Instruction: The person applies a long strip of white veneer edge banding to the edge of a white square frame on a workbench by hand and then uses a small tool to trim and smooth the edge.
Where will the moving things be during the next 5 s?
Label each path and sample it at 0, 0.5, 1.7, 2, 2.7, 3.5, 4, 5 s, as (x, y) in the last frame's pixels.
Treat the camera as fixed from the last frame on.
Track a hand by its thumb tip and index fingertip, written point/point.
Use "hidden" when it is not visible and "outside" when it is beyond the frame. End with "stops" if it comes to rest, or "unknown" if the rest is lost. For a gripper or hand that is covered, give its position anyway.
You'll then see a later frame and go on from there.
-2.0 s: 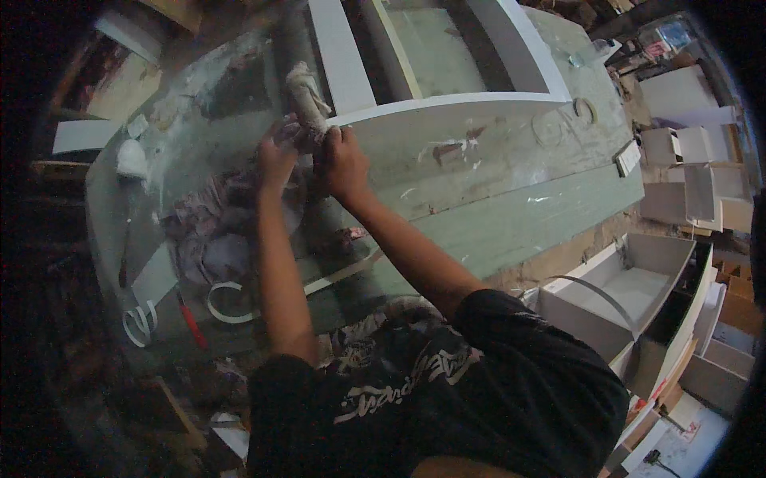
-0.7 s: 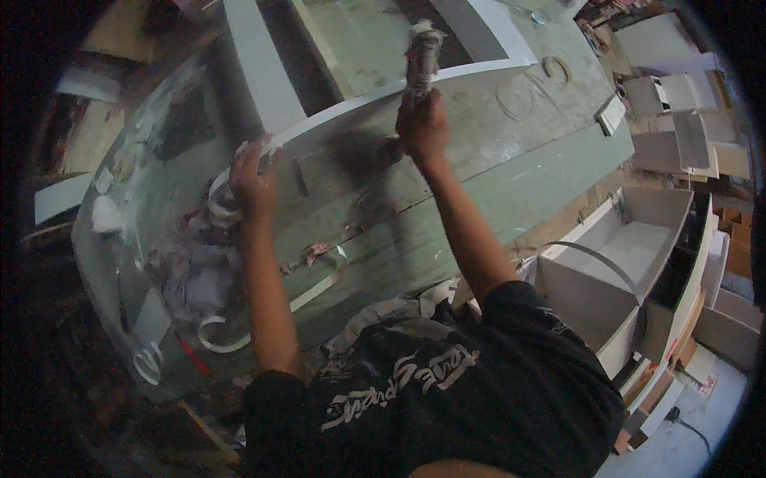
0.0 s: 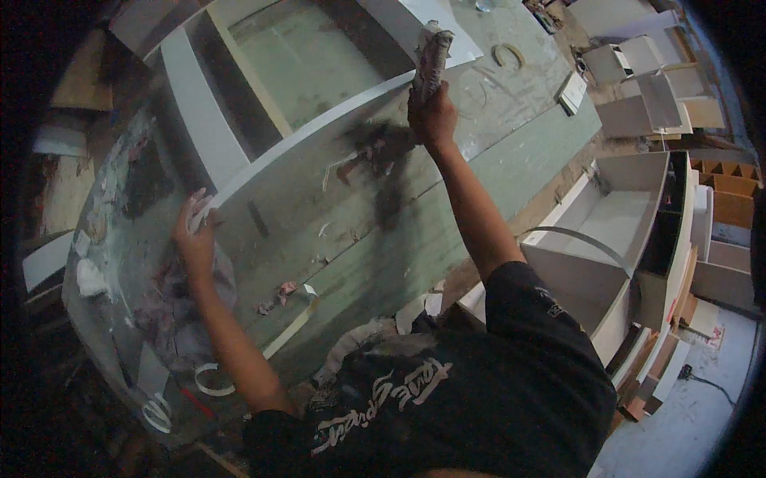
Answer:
cloth-wrapped pressing block: (427, 79) (475, 70) (204, 195) (190, 208) (198, 200) (269, 143) (300, 127) (421, 70)
curled end of white edge banding: (196, 220) (195, 218) (199, 229) (198, 242) (191, 244) (182, 248) (187, 237) (187, 241)
left hand: (214, 210)/(201, 192) (210, 210)/(201, 192) (202, 214)/(195, 197) (184, 221)/(189, 203) (205, 222)/(201, 194) (221, 189)/(215, 160) (230, 185)/(217, 161) (227, 188)/(204, 170)
right hand: (411, 95)/(431, 90) (463, 75)/(485, 75) (214, 223)/(222, 210) (205, 236)/(212, 219) (218, 224)/(220, 205) (266, 167)/(284, 149) (289, 154)/(318, 129) (403, 84)/(434, 78)

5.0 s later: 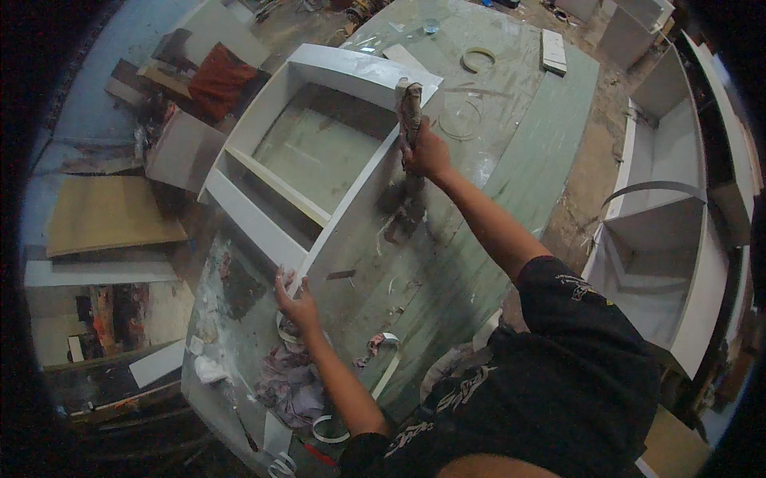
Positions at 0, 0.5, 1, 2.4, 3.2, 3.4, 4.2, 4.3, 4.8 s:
cloth-wrapped pressing block: (409, 123) (420, 116) (315, 234) (402, 267) (456, 215) (465, 181) (440, 111) (443, 106) (446, 108)
left hand: (305, 278)/(282, 270) (305, 273)/(281, 265) (293, 294)/(274, 287) (289, 299)/(271, 290) (384, 169)/(367, 149) (398, 145)/(383, 128) (403, 135)/(391, 124) (407, 133)/(394, 122) (402, 130)/(389, 113)
right hand: (403, 142)/(424, 123) (406, 131)/(430, 105) (331, 248)/(331, 235) (401, 267)/(397, 247) (445, 200)/(458, 189) (456, 168)/(468, 155) (434, 121)/(439, 101) (435, 112)/(441, 89) (435, 110)/(449, 89)

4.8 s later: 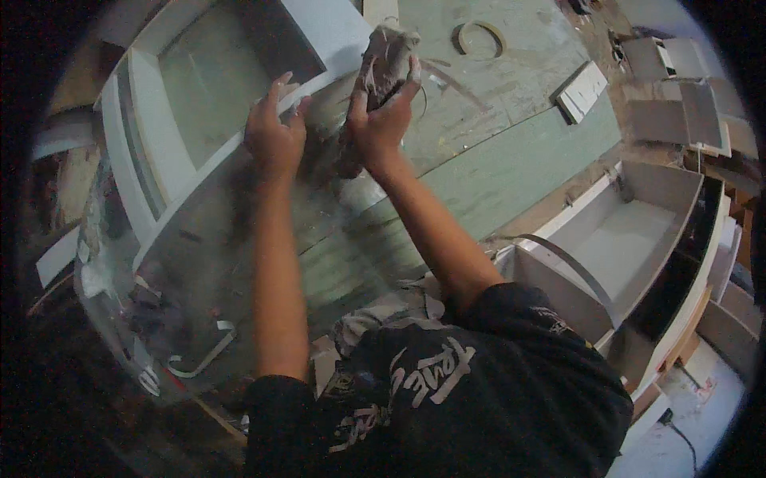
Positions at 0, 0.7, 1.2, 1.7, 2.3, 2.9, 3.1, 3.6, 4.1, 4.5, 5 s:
cloth-wrapped pressing block: (378, 91) (392, 86) (363, 82) (409, 167) (290, 102) (171, 203) (160, 211) (136, 234) (119, 268) (106, 289) (119, 318)
curled end of white edge banding: (136, 272) (136, 272) (136, 272) (136, 272) (136, 272) (136, 272) (136, 272) (137, 245) (135, 243) (134, 253) (135, 246)
left hand: (303, 99)/(291, 72) (293, 102)/(290, 76) (297, 101)/(291, 76) (285, 111)/(276, 89) (200, 183)/(176, 173) (173, 213)/(137, 212) (163, 224)/(133, 224) (141, 231)/(131, 221) (138, 228)/(131, 216) (122, 242)/(129, 216) (131, 228)/(136, 208)
right hand: (360, 88)/(402, 66) (373, 78)/(409, 74) (343, 80)/(381, 69) (407, 147)/(428, 124) (308, 89)/(339, 62) (207, 177)/(221, 143) (199, 183)/(209, 152) (179, 197)/(181, 173) (152, 223)/(150, 200) (135, 251)/(128, 234) (155, 283)/(140, 262)

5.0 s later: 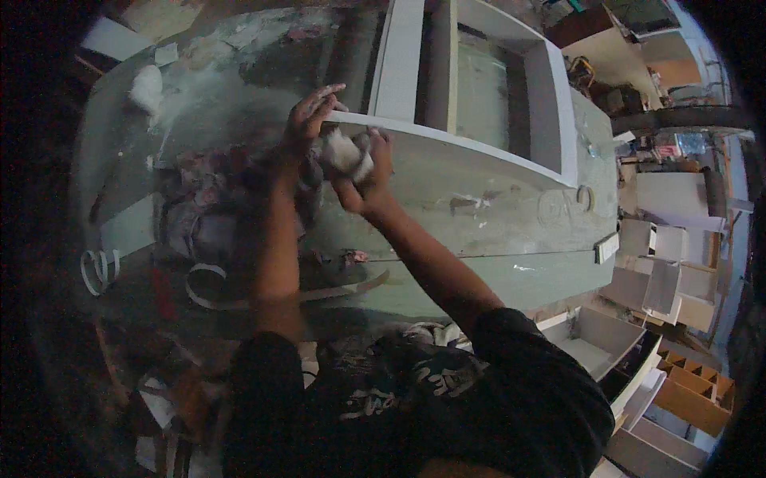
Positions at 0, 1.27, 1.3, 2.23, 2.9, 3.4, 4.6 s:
cloth-wrapped pressing block: (343, 158) (465, 227) stops
small metal cutter blade: hidden (387, 163) (384, 164) (387, 173) hidden hidden (436, 277)
curled end of white edge banding: (330, 117) (307, 120) (302, 122) (329, 138) (331, 141) (374, 249) hidden
left hand: (335, 99)/(345, 91) (346, 121)/(353, 102) (343, 123)/(350, 103) (345, 148)/(343, 124) (332, 146)/(328, 124) (441, 434)/(478, 420) outside/(548, 467)
right hand: (341, 173)/(358, 139) (386, 176)/(391, 169) (386, 175)/(390, 170) (382, 182)/(384, 180) (364, 203)/(366, 200) (404, 209)/(408, 204) (441, 271)/(441, 251)

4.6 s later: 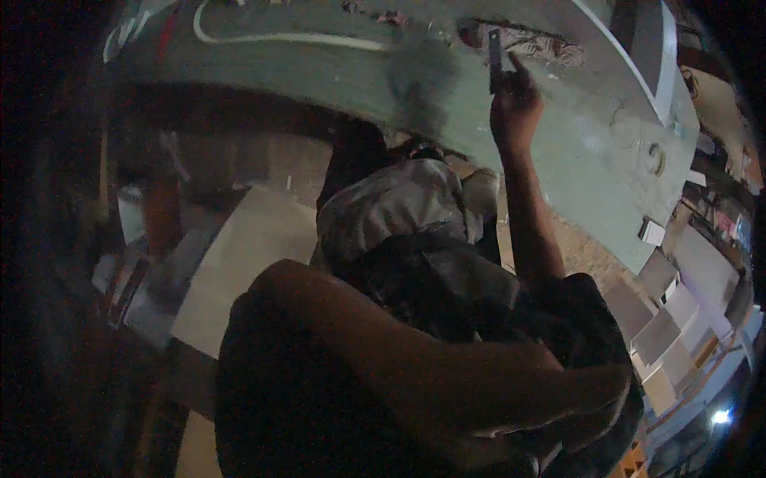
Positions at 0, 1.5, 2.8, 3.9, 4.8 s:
small metal cutter blade: (494, 60) outside outside outside outside
left hand: (518, 467)/(560, 436) outside outside outside outside
right hand: (501, 76)/(508, 58) outside outside outside outside

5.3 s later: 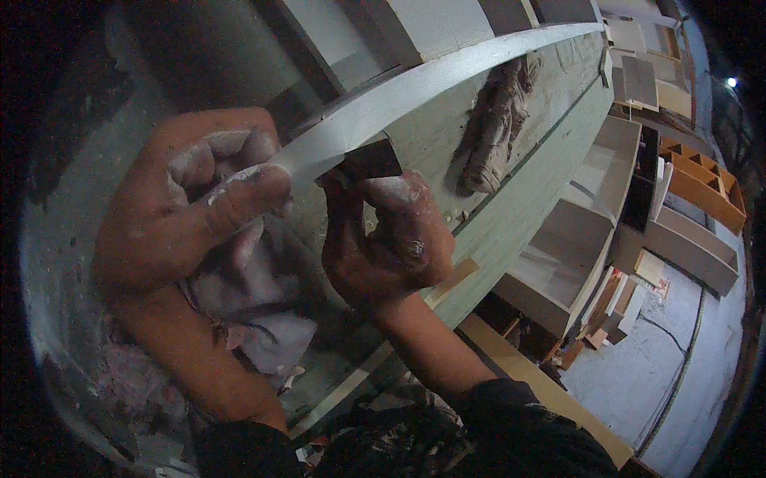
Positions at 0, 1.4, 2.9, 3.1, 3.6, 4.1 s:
small metal cutter blade: (369, 161) (377, 174) (302, 131) (303, 160) (433, 207) (564, 154)
curled end of white edge banding: (293, 161) (299, 161) (280, 216) (250, 214) (174, 117) hidden
left hand: (280, 191)/(279, 142) (271, 192)/(260, 144) (245, 229)/(235, 181) (220, 237)/(213, 179) (186, 90)/(185, 41) (329, 184)/(328, 53)
right hand: (334, 173)/(355, 176) (321, 194)/(341, 167) (308, 197)/(312, 170) (305, 202)/(316, 191) (432, 200)/(441, 198) (563, 154)/(561, 157)

